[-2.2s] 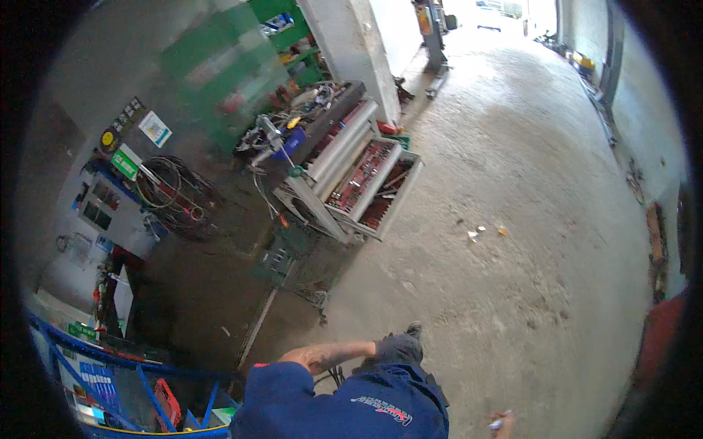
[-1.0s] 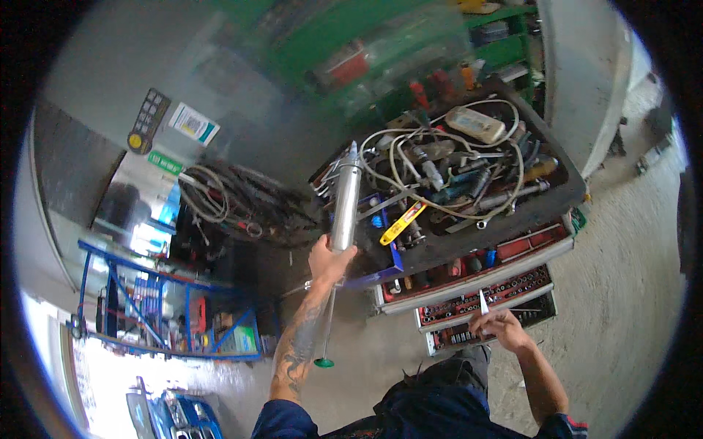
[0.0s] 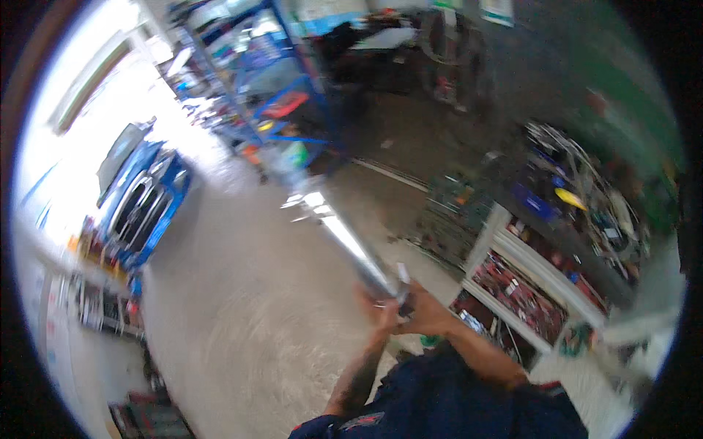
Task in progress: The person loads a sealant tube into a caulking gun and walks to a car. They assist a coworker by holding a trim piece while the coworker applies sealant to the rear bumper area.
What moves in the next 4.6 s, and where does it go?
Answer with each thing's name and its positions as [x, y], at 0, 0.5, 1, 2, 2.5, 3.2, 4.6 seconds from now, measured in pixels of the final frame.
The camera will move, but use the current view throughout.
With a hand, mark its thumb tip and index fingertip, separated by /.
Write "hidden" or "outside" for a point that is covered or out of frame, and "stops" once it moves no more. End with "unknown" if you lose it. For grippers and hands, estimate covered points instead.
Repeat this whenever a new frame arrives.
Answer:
silver caulking gun: [357, 250] [358, 314] [385, 351] [417, 300] [388, 282] [389, 287] [388, 297]
used grey nozzle: [283, 176] [238, 298] [273, 295] [350, 286] [318, 269] [326, 261] [326, 289]
clean white nozzle: [403, 273] [394, 286] [400, 314] [420, 285] [427, 273] hidden hidden
left hand: [387, 297]/[361, 277] [287, 337]/[272, 279] [231, 361]/[261, 361] [289, 250]/[309, 278] [268, 230]/[282, 255] [319, 263]/[317, 244] [289, 248]/[293, 274]
right hand: [389, 331]/[392, 285] [393, 325]/[390, 302] [417, 349]/[409, 337] [435, 326]/[426, 310] [421, 297]/[418, 279] [411, 311]/[406, 298] [418, 309]/[408, 303]

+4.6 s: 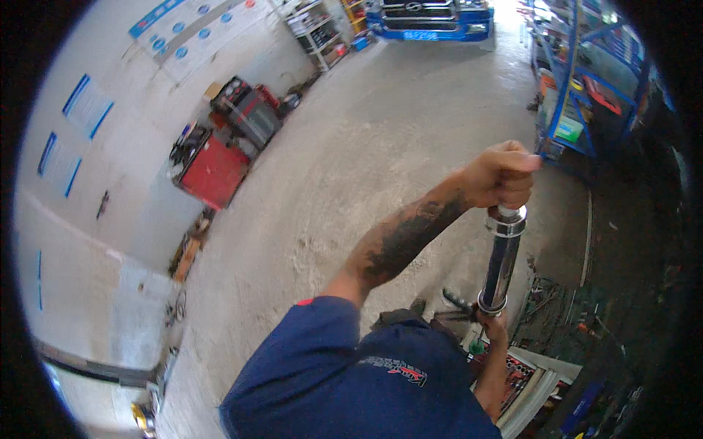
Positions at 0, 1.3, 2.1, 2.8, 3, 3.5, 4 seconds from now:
silver caulking gun: [500, 271] [345, 193] [280, 155] [243, 150] [237, 148] [235, 138] [232, 122]
used grey nozzle: [509, 200] [285, 150] [239, 144] [202, 139] [202, 137] [205, 129] [205, 112]
clean white nozzle: hidden hidden [325, 156] [276, 151] [268, 150] [261, 140] [259, 124]
left hand: [521, 151]/[498, 165] [274, 119]/[275, 141] [226, 135]/[228, 139] [201, 143]/[208, 139] [202, 140]/[205, 138] [204, 129]/[207, 130] [206, 113]/[209, 113]
right hand: [480, 308]/[483, 295] [385, 239]/[385, 228] [317, 173]/[320, 163] [276, 165]/[276, 161] [265, 163]/[266, 157] [258, 150]/[261, 146] [255, 135]/[257, 128]

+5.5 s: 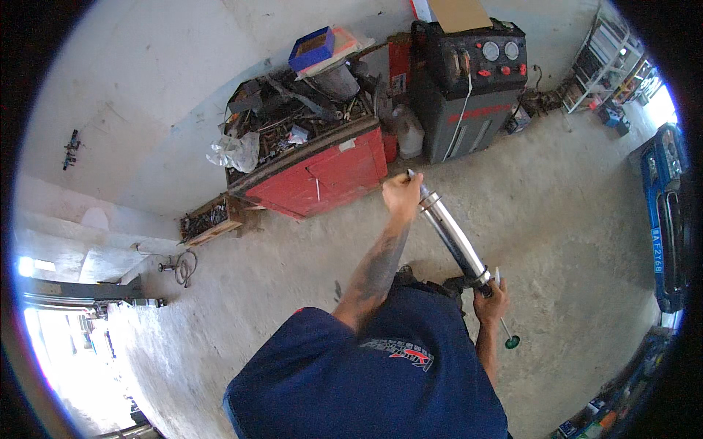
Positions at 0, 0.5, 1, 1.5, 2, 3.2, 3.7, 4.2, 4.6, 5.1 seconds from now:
silver caulking gun: [456, 241] [467, 239] [480, 262] [495, 225] [462, 200] [425, 253] [428, 257] [439, 266] [448, 276] [450, 283]
used grey nozzle: [417, 183] [394, 137] [412, 154] [438, 223] stops
clean white nozzle: [498, 275] [504, 276] [498, 304] [507, 279] [530, 279] [511, 234] [513, 241] [523, 254] [529, 268] [537, 272]
left hand: [419, 175]/[420, 180] [401, 126]/[403, 128] [402, 140]/[405, 152] [502, 248]/[503, 234] [475, 219]/[471, 208] [415, 268]/[419, 250] [417, 272]/[424, 253] [425, 279]/[427, 262] [429, 290]/[432, 272] [430, 295]/[433, 279]
right hand: [478, 287]/[488, 279] [481, 287]/[492, 278] [472, 309]/[482, 300] [479, 281]/[492, 271] [517, 281]/[523, 266] [515, 233]/[505, 222] [513, 247]/[508, 233] [515, 262]/[518, 245] [517, 271]/[523, 261] [513, 281]/[522, 263]

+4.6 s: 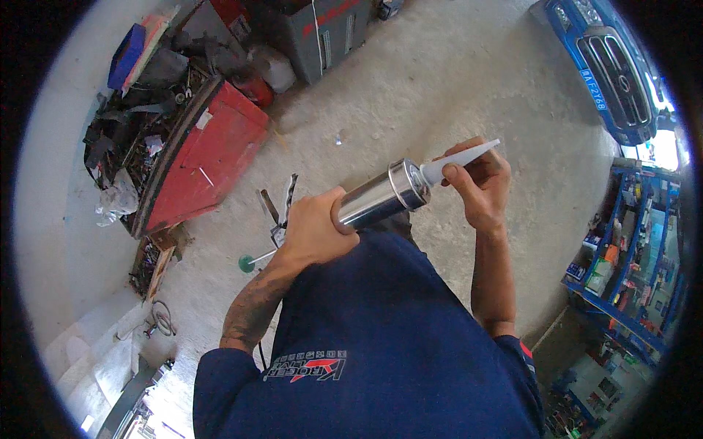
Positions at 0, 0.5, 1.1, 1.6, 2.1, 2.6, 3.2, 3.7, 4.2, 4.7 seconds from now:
silver caulking gun: [365, 204] [370, 212] [370, 213] [368, 211] [366, 202] [365, 206] [369, 202] [384, 211] [375, 168] [381, 144]
clean white nozzle: [458, 160] [470, 164] [472, 165] [468, 169] [466, 160] [474, 177] [482, 182] [483, 175] [478, 94] [495, 48]
left hand: [352, 229]/[344, 208] [355, 236]/[349, 217] [353, 236]/[346, 218] [349, 236]/[346, 217] [351, 232]/[348, 208] [349, 233]/[344, 211] [359, 215]/[350, 197] [366, 243]/[367, 218] [369, 210]/[366, 186] [377, 195]/[371, 169]
right hand: [443, 170]/[446, 153] [442, 187]/[445, 159] [447, 188]/[445, 154] [449, 189]/[444, 157] [462, 174]/[447, 145] [498, 175]/[476, 164] [528, 140]/[514, 173] [560, 129]/[532, 168] [521, 103]/[483, 67] [475, 75]/[467, 56]

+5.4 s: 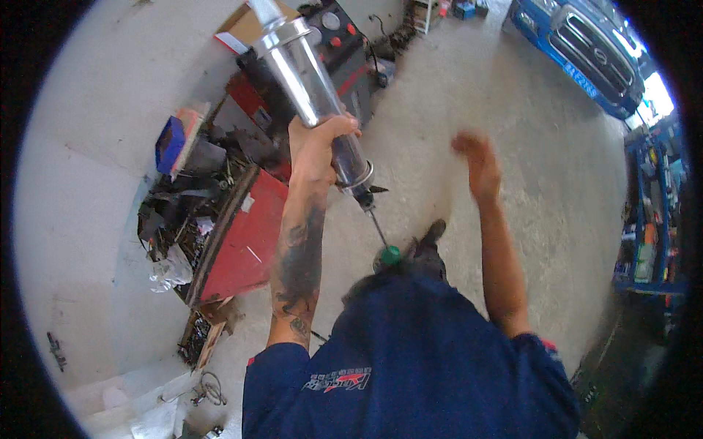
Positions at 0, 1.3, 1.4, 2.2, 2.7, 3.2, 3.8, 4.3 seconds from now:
silver caulking gun: [319, 104] [404, 155] [403, 155] [380, 146] [375, 140] [370, 135] [360, 129] [352, 97]
clean white nozzle: [261, 7] [392, 34] [391, 36] [347, 20] [336, 12] [326, 11] [318, 13] [253, 41]
left hand: [351, 121]/[345, 108] [425, 186]/[419, 173] [425, 187]/[417, 174] [406, 174]/[398, 169] [402, 168]/[391, 151] [396, 163]/[382, 145] [386, 154]/[371, 141] [362, 88]/[368, 86]
right hand: [490, 142]/[462, 134] outside outside/[388, 4] [329, 17]/[330, 28] [330, 9]/[323, 27] [326, 27]/[316, 32] [329, 39]/[344, 40] [404, 192]/[413, 144]

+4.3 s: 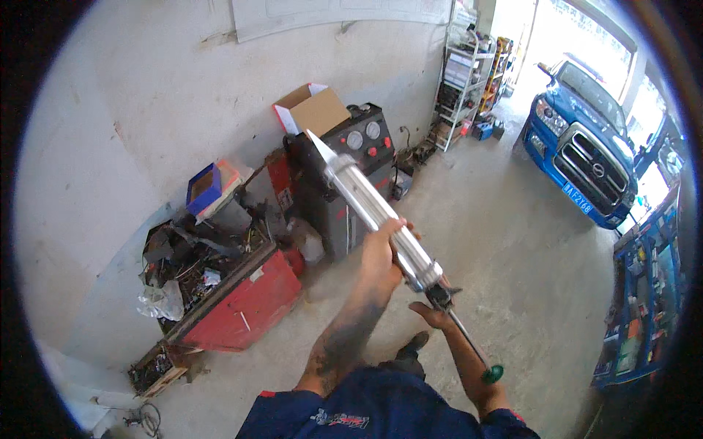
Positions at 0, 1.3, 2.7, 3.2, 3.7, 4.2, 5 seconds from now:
silver caulking gun: [387, 225] [475, 298] [478, 318] [481, 322] [487, 317] [485, 323] [476, 312]
clean white nozzle: [321, 147] [439, 206] [453, 256] [451, 253] [466, 250] [477, 267] [451, 241]
left hand: [398, 221]/[401, 217] [501, 315]/[497, 309] [453, 217]/[422, 230] [464, 237]/[445, 245] [468, 214]/[454, 231] [463, 234]/[441, 247] [413, 206]/[448, 220]
right hand: [406, 309]/[422, 270] [469, 360]/[461, 357] [479, 366]/[468, 370] [477, 364]/[468, 371] [481, 362]/[470, 369] [478, 367]/[469, 375] [473, 361]/[464, 372]

